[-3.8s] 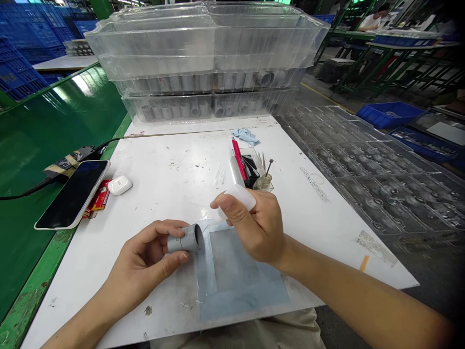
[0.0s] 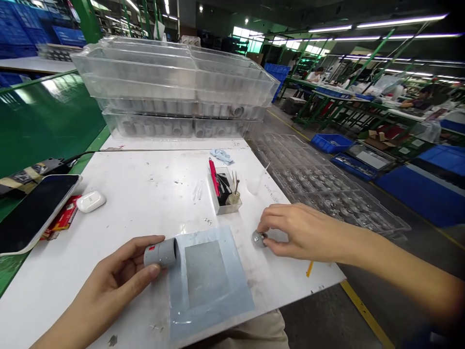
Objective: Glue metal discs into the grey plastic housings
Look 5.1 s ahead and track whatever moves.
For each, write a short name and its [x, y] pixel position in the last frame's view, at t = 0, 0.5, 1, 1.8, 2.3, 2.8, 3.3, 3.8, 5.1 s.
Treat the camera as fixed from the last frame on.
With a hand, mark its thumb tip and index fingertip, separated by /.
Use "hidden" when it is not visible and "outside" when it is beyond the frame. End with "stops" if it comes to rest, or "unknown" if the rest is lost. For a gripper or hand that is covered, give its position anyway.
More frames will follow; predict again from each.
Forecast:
grey plastic housing with red mark: [161, 254] [154, 249] [152, 252] [153, 252] [156, 253] [157, 252] [158, 255] [161, 248] [198, 261]
round metal disc: [258, 238] [176, 240] [170, 248] [169, 249] [170, 245] [171, 245] [173, 246] [180, 243] [198, 261]
left hand: [162, 257]/[163, 239] [154, 253]/[159, 236] [153, 255]/[159, 238] [154, 257]/[161, 239] [152, 252]/[165, 241] [153, 250]/[167, 241] [157, 253]/[167, 241] [162, 254]/[165, 236] [196, 277]/[195, 236]
right hand: [266, 240]/[261, 238] [188, 242]/[178, 233] [185, 252]/[175, 242] [181, 256]/[172, 243] [175, 243]/[172, 239] [176, 243]/[174, 240] [177, 245]/[174, 240] [184, 245]/[178, 239] [243, 187]/[242, 188]

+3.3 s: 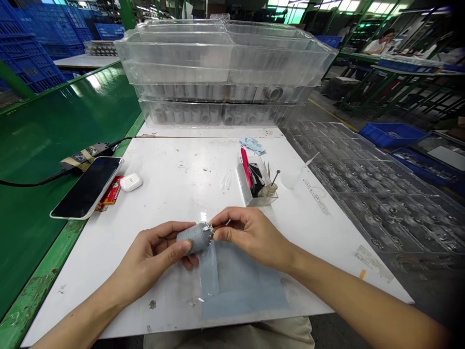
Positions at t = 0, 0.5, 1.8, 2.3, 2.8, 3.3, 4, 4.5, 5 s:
grey plastic housing with red mark: [193, 238] [196, 233] [232, 251] [230, 246] [231, 246] [240, 264] stops
round metal disc: [207, 233] [214, 230] [232, 251] [230, 248] [230, 247] hidden hidden hidden hidden
thin metal rod tool: [275, 179] [275, 179] [280, 180] [265, 234] [246, 233] [312, 172] [343, 220] [259, 263] [336, 212]
left hand: [193, 237]/[199, 227] [198, 239]/[199, 222] [229, 267]/[230, 226] [228, 262]/[226, 222] [234, 259]/[231, 220] [230, 271]/[244, 241] [231, 274]/[246, 244] stops
right hand: [211, 232]/[208, 227] [218, 233]/[212, 226] [286, 179]/[284, 181] [275, 231]/[271, 225] [255, 235]/[250, 234] [325, 167]/[323, 170] [343, 230]/[353, 222] [267, 264]/[257, 261] [355, 203]/[360, 199]

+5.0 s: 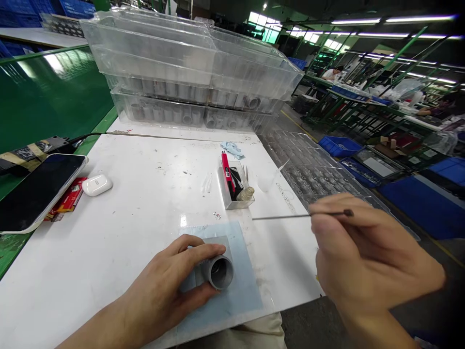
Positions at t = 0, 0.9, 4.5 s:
grey plastic housing with red mark: [218, 271] [203, 254] hidden
thin metal rod tool: [302, 215] [257, 188] hidden
large clear plastic tray: [205, 47] [205, 47] outside
left hand: [207, 282]/[223, 250] [197, 266]/[205, 229] [119, 41]/[118, 31]
right hand: [316, 206]/[320, 204] [268, 200]/[265, 204] outside/[272, 48]

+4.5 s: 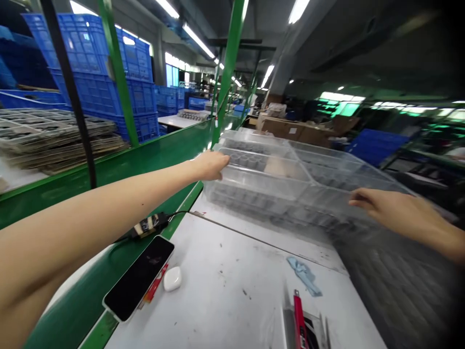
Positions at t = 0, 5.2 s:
large clear plastic tray: [291, 174] [320, 202]

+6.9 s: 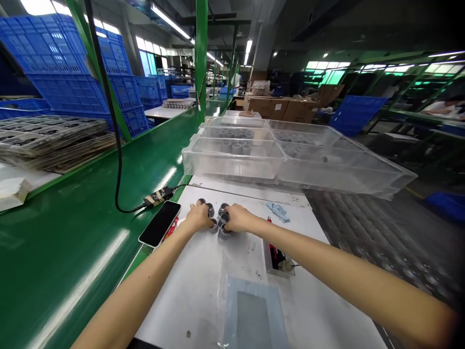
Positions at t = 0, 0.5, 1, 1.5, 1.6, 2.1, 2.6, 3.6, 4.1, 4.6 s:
bunch of grey plastic housings: [207, 213] [208, 213] [205, 201] stops
left hand: [212, 220]/[210, 212] [211, 211]/[213, 200] [235, 236]/[239, 233] unknown
right hand: [223, 225]/[226, 219] [242, 224]/[237, 209] outside outside outside [437, 212]/[423, 207] [335, 143]/[339, 142] [304, 150]/[306, 151] [295, 147]/[297, 148] [298, 148]/[299, 150]

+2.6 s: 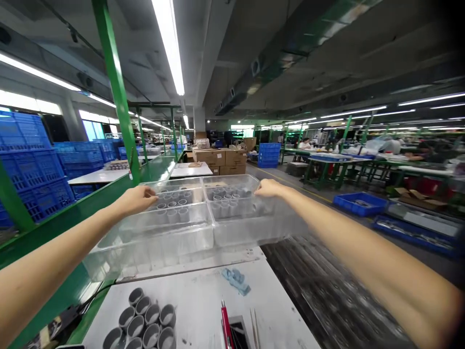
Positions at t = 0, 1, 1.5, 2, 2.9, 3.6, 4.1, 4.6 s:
bunch of grey plastic housings: hidden hidden hidden hidden [166, 201] [158, 203] [155, 199] [145, 186]
bunch of grey plastic housings: hidden hidden hidden hidden [233, 203] [233, 204] [231, 197] [217, 171]
left hand: [160, 198]/[156, 197] [176, 204]/[173, 201] unknown
right hand: [254, 192]/[257, 190] [237, 200]/[240, 199] [229, 199]/[231, 198] [231, 200]/[233, 200] [223, 205]/[225, 205] [224, 206]/[227, 206] [225, 198]/[229, 198] [213, 173]/[209, 169]

